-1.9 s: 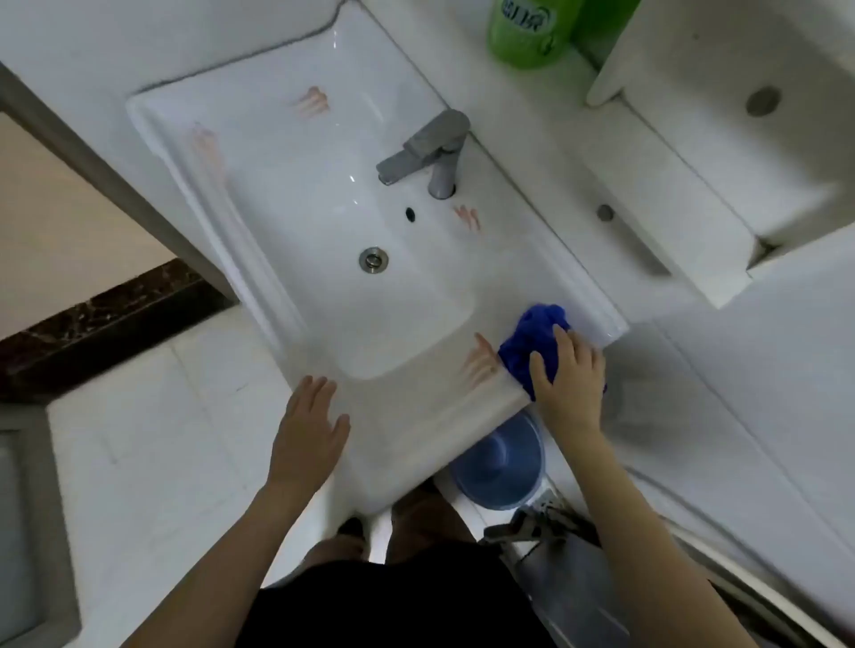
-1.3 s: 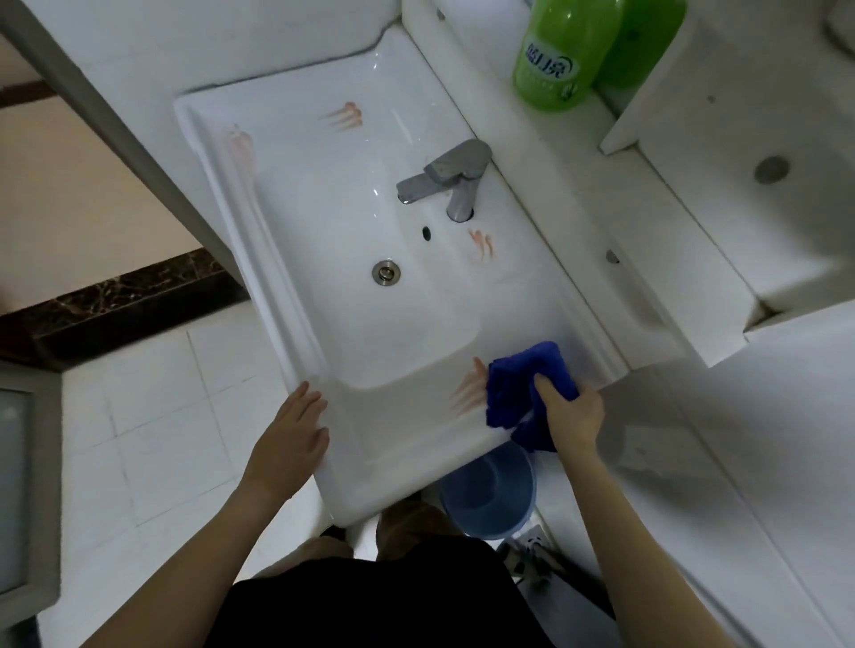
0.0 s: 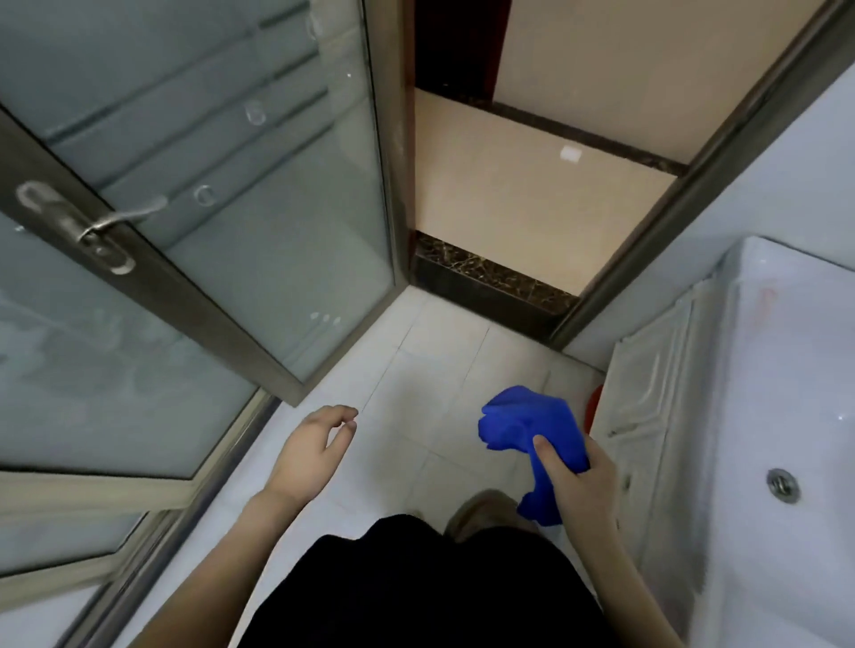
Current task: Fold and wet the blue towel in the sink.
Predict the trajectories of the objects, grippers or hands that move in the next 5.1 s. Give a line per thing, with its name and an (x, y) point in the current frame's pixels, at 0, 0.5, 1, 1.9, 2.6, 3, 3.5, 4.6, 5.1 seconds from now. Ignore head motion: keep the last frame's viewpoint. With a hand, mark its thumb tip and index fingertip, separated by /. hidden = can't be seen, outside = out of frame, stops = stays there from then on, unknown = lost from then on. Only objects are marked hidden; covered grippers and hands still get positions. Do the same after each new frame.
blue towel: (537, 437) (543, 283) (614, 226) (741, 349) (848, 456) (775, 478) (762, 483) (808, 485) (808, 482)
left hand: (349, 424)/(359, 419) (405, 293)/(413, 288) (516, 189)/(522, 191) (698, 284)/(701, 292) (798, 404)/(798, 414) (744, 407)/(744, 419) (777, 471)/(774, 465) (833, 448)/(824, 447) (829, 437)/(823, 434)
right hand: (539, 439)/(547, 451) (543, 280)/(551, 281) (608, 228)/(616, 230) (741, 343)/(739, 349) (832, 453)/(828, 463) (757, 480)/(760, 492) (753, 492)/(753, 500) (841, 555)/(834, 562) (819, 550)/(809, 547)

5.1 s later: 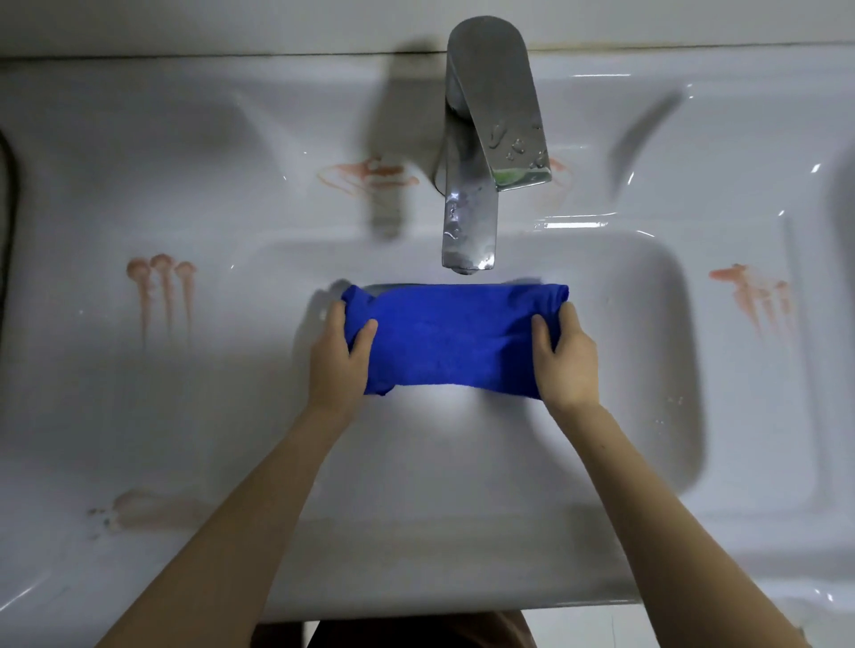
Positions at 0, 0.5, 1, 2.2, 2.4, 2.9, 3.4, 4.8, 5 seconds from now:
blue towel: (454, 338) (446, 371) (438, 337) (516, 331) (519, 335) (462, 340) (475, 334) (419, 344) (327, 349)
left hand: (370, 318)/(359, 310) (384, 339)/(378, 313) (362, 325)/(328, 306) (555, 354)/(544, 314) (484, 323)/(474, 307) (425, 337)/(416, 350) (493, 341)/(481, 322) (307, 456)/(319, 445) (236, 473)/(254, 450)
right hand: (545, 322)/(553, 340) (503, 347)/(505, 309) (527, 320)/(537, 286) (583, 353)/(594, 309) (587, 354)/(594, 309) (516, 334)/(522, 296) (506, 343)/(513, 308) (408, 337)/(423, 350) (307, 345)/(326, 335)

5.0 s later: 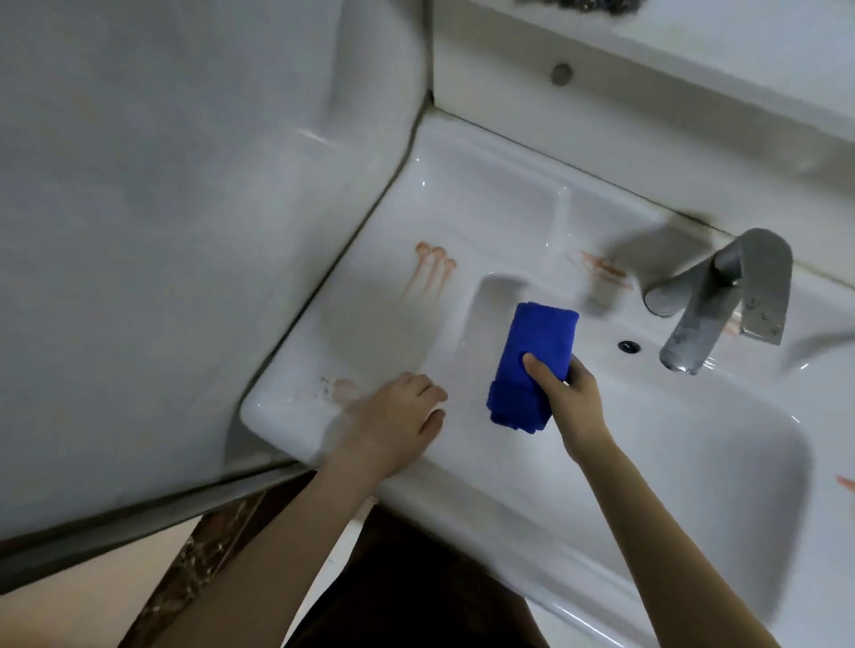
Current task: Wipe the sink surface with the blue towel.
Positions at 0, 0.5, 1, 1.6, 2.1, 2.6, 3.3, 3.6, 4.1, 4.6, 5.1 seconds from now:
blue towel: (532, 366) (466, 276) (405, 288) (444, 247) (415, 255) (375, 312) (364, 430) (350, 420) (340, 355) (318, 402) (348, 386)
left hand: (438, 409)/(438, 402) (318, 428)/(313, 432) (310, 426)/(309, 430) (310, 429)/(309, 428) (311, 427)/(312, 429) (312, 428)/(311, 432) (305, 426)/(305, 433) (304, 426)/(301, 434) (283, 441)/(293, 415) (284, 445)/(293, 415) (320, 417)/(303, 432)
right hand: (526, 356)/(532, 356) (458, 275)/(473, 267) (396, 289)/(416, 266) (434, 237)/(465, 222) (403, 244)/(430, 243) (354, 310)/(376, 292) (346, 425)/(359, 401) (330, 418)/(342, 396) (323, 341)/(343, 341) (304, 408)/(324, 396) (337, 398)/(352, 373)

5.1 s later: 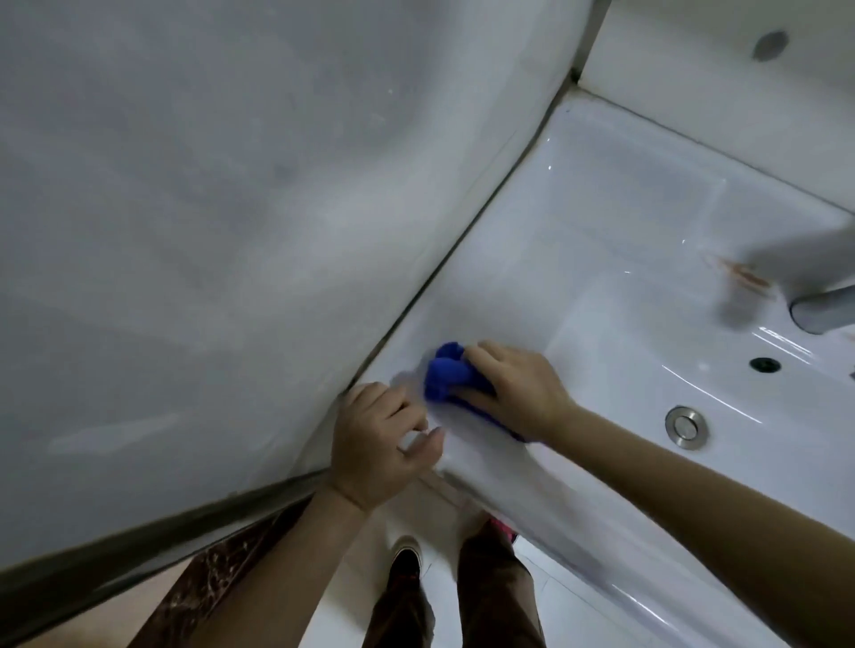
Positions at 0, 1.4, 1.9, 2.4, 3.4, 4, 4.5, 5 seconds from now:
blue towel: (462, 381) (479, 452) (504, 469) (536, 492) outside outside outside outside
left hand: (436, 413)/(413, 428) (417, 412)/(403, 424) (414, 414)/(403, 425) (415, 418)/(407, 426) (611, 555)/(595, 563) (611, 557)/(592, 564) (608, 556)/(590, 559) (608, 558)/(586, 557)
right hand: (453, 393)/(464, 367) (467, 438)/(499, 468) (497, 458)/(523, 494) (525, 480)/(544, 517) outside (779, 647)/outside outside outside

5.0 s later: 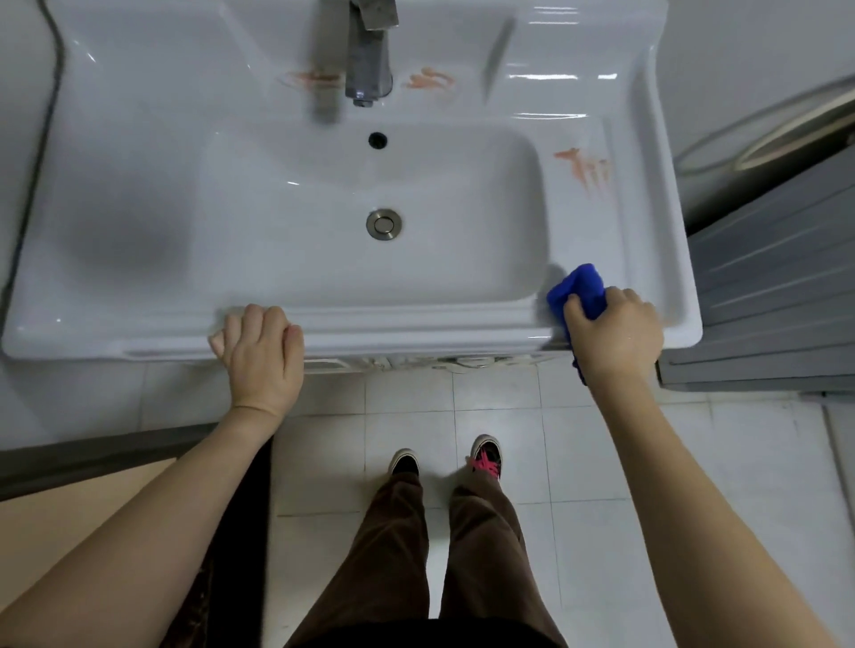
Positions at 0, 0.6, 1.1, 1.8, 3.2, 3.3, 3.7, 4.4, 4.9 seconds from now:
blue towel: (581, 307) (568, 307) (614, 310) (667, 232) (658, 164) (665, 222) (654, 162) (660, 150) (656, 117)
left hand: (286, 329)/(282, 342) (287, 329)/(281, 344) (524, 334)/(514, 340) (525, 328)/(520, 335) (511, 313)/(510, 330) (507, 316)/(512, 333) (523, 308)/(517, 323) (617, 311)/(610, 326) (608, 309)/(603, 326)
right hand: (581, 298)/(600, 325) (568, 295)/(589, 325) (610, 295)/(637, 315) (659, 228)/(681, 230) (645, 163)/(660, 161) (649, 220)/(670, 215) (638, 157)/(658, 158) (638, 151)/(674, 148) (642, 117)/(659, 117)

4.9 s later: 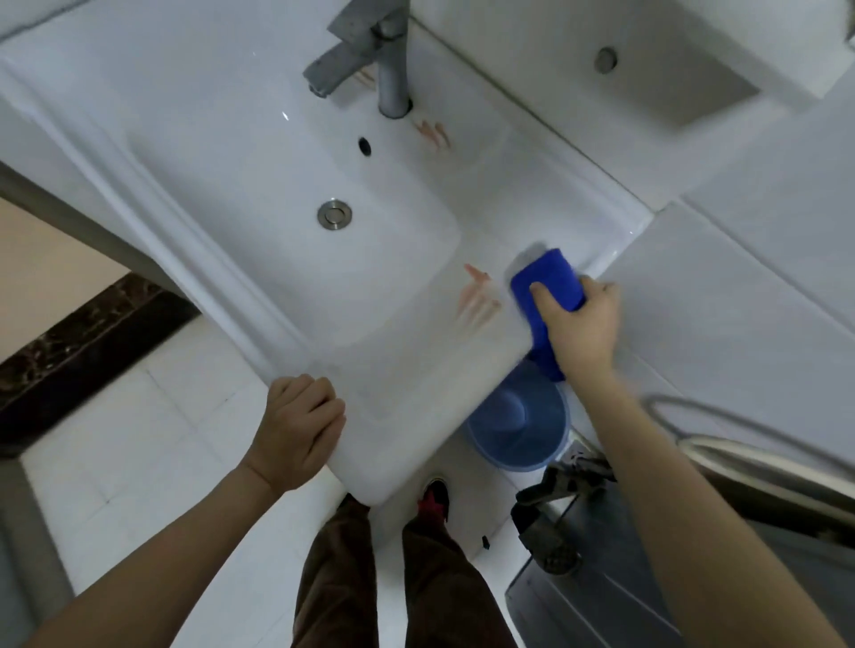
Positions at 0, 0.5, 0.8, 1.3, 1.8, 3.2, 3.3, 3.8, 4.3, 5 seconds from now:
blue towel: (549, 302) (484, 249) (383, 363) (421, 323) (495, 256) (492, 258) (464, 264) (523, 249) (518, 275) (358, 380)
left hand: (338, 404)/(330, 418) (288, 351)/(281, 365) (283, 349)/(280, 362) (283, 346)/(285, 356) (283, 350)/(284, 356) (280, 347)/(283, 356) (280, 346)/(284, 355) (281, 346)/(283, 356) (287, 353)/(284, 359) (291, 367)/(282, 370)
right hand: (534, 290)/(556, 306) (470, 224)/(494, 230) (363, 356)/(384, 328) (405, 306)/(434, 295) (484, 236)/(516, 237) (480, 240)/(514, 239) (458, 243)/(493, 245) (516, 235)/(550, 211) (508, 259)/(538, 249) (337, 369)/(369, 356)

